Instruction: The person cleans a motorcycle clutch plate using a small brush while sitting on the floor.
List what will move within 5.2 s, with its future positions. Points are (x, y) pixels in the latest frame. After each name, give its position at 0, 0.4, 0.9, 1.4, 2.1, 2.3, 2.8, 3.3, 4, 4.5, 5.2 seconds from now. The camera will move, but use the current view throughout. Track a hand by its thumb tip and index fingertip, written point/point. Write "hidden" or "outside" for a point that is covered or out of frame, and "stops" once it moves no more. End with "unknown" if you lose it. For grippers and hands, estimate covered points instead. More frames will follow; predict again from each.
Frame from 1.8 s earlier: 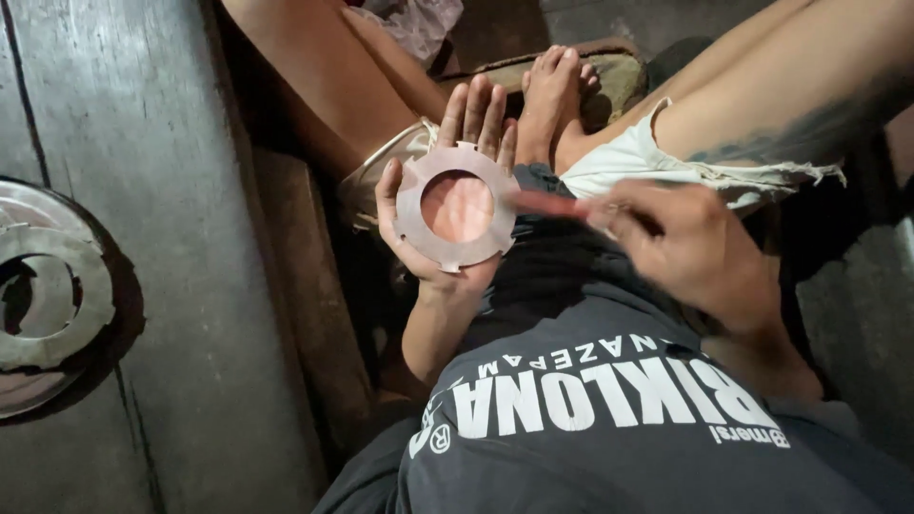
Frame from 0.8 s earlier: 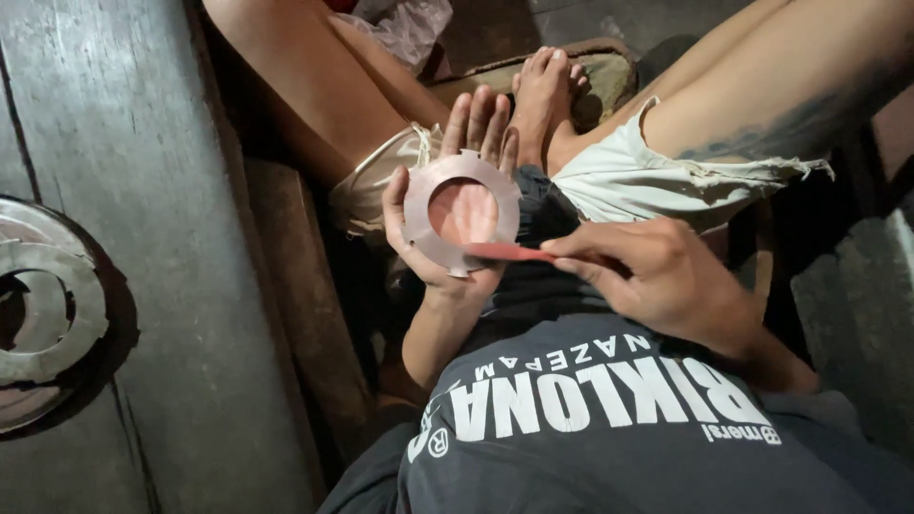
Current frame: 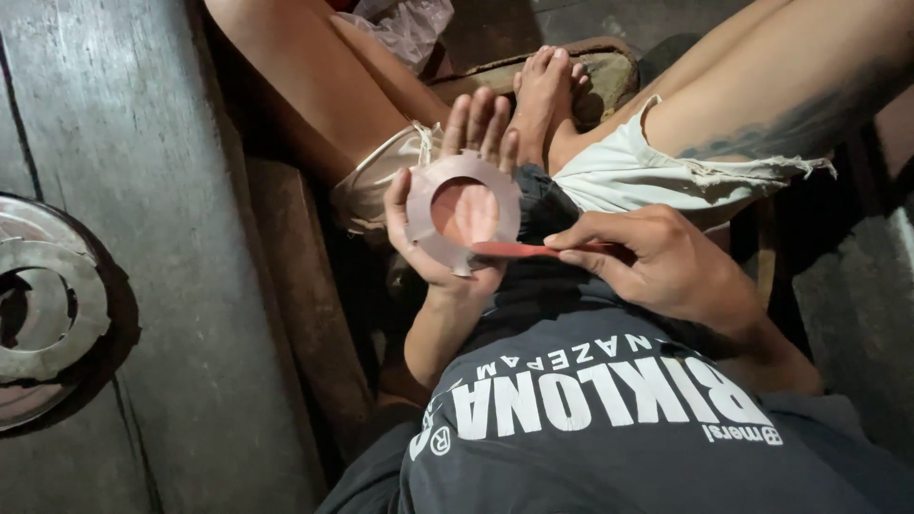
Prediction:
metal clutch plate with tabs: (463, 211) (466, 215) (452, 213) (462, 205) (440, 216) (443, 219) (442, 213) (457, 214) (483, 212) (486, 207) (506, 209)
small red brush: (526, 250) (521, 254) (526, 244) (526, 239) (550, 216) (551, 216) (545, 229) (547, 196) (530, 168) (502, 211) (513, 191)
left hand: (402, 172)/(467, 96) (407, 177)/(466, 98) (391, 175)/(452, 95) (402, 162)/(465, 88) (372, 187)/(424, 98) (376, 189)/(428, 99) (380, 177)/(444, 95) (396, 175)/(459, 94) (427, 169)/(497, 93) (434, 148)/(509, 90) (473, 138)/(549, 97)
right hand: (572, 264)/(555, 248) (561, 264)/(544, 252) (568, 253)/(552, 243) (567, 252)/(549, 235) (594, 234)/(581, 215) (593, 232)/(578, 214) (587, 241)/(573, 226) (589, 208)/(579, 199) (562, 184)/(556, 171) (541, 228)/(530, 212) (547, 209)/(542, 190)

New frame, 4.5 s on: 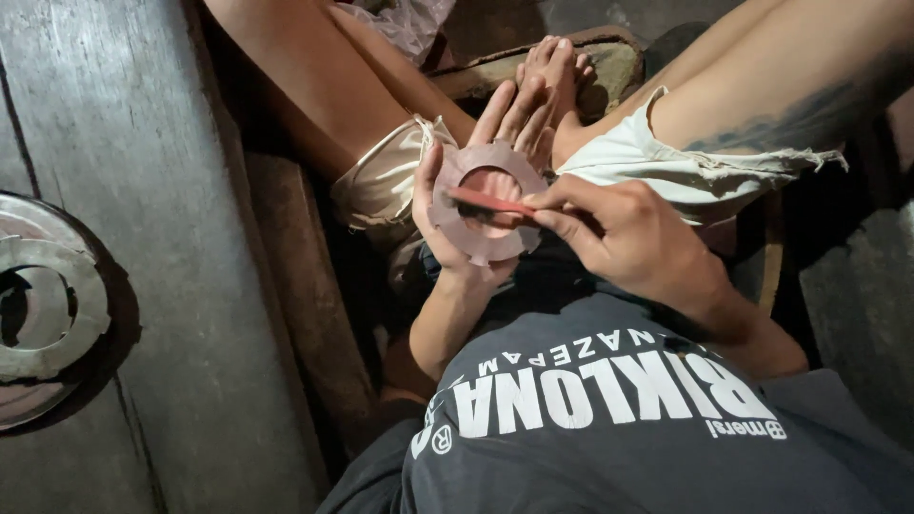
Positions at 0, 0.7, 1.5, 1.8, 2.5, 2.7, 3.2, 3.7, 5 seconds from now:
metal clutch plate with tabs: (487, 201) (508, 203) (502, 203) (500, 202) (453, 201) (450, 200) (452, 202) (458, 206) (450, 201)
small red brush: (504, 206) (515, 185) (508, 227) (511, 232) (546, 209) (527, 229) (537, 214) (548, 185) (526, 244)
left hand: (434, 140)/(512, 80) (474, 130)/(552, 87) (474, 134)/(541, 93) (464, 135)/(528, 93) (396, 149)/(445, 89) (391, 151)/(440, 86) (390, 154)/(434, 84) (396, 160)/(445, 87) (389, 162)/(435, 93)
right hand: (543, 223)/(532, 207) (550, 204)/(545, 184) (547, 237)/(528, 215) (550, 243)/(539, 223) (583, 225)/(570, 207) (570, 241)/(556, 226) (575, 232)/(561, 213) (582, 207)/(575, 190) (569, 261)/(558, 240)

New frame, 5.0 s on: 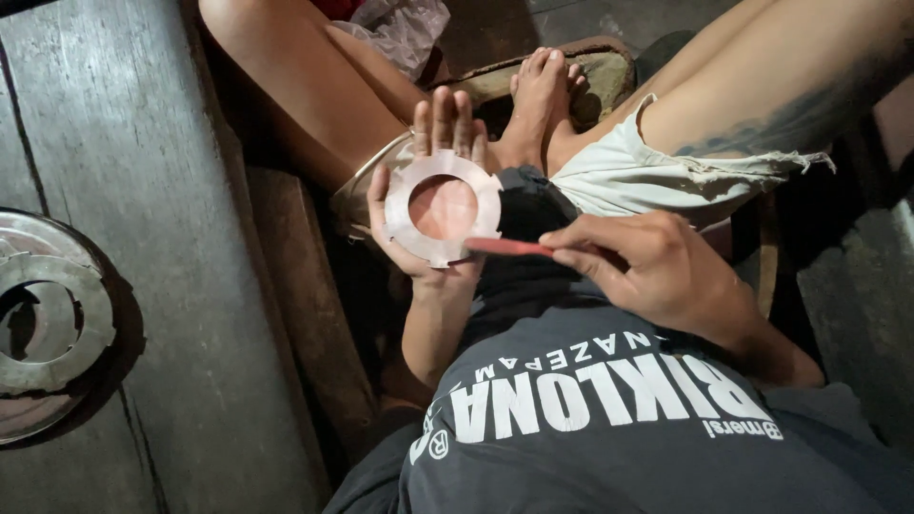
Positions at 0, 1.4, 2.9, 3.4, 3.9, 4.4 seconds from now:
small red brush: (518, 248) (521, 231) (532, 205) (535, 203) (531, 190) (532, 186)
right hand: (562, 264)/(550, 243) (563, 248)/(546, 227) (571, 224)/(560, 209) (576, 222)/(562, 207) (573, 210)/(563, 197) (571, 207)/(571, 193)

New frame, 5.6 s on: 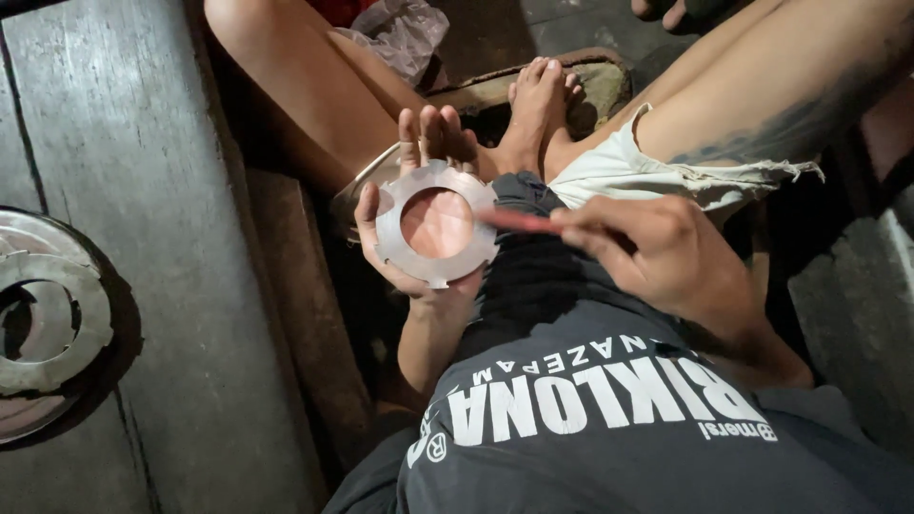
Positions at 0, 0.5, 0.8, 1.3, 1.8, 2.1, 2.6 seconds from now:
metal clutch plate with tabs: (437, 223) (445, 225) (442, 226) (438, 228) (461, 235) (453, 233) (449, 237)
small red brush: (530, 223) (531, 206) (532, 212) (530, 208) (529, 205) (538, 198) (546, 209)
left hand: (372, 188)/(408, 114) (378, 188)/(423, 115) (374, 192)/(412, 117) (376, 194)/(414, 120) (401, 189)/(444, 123) (393, 192)/(433, 123) (387, 192)/(430, 128)
right hand: (573, 239)/(560, 221) (571, 225)/(564, 211) (571, 234)/(564, 217) (569, 229)/(567, 210) (565, 229)/(564, 211) (578, 222)/(572, 206) (593, 230)/(586, 212)

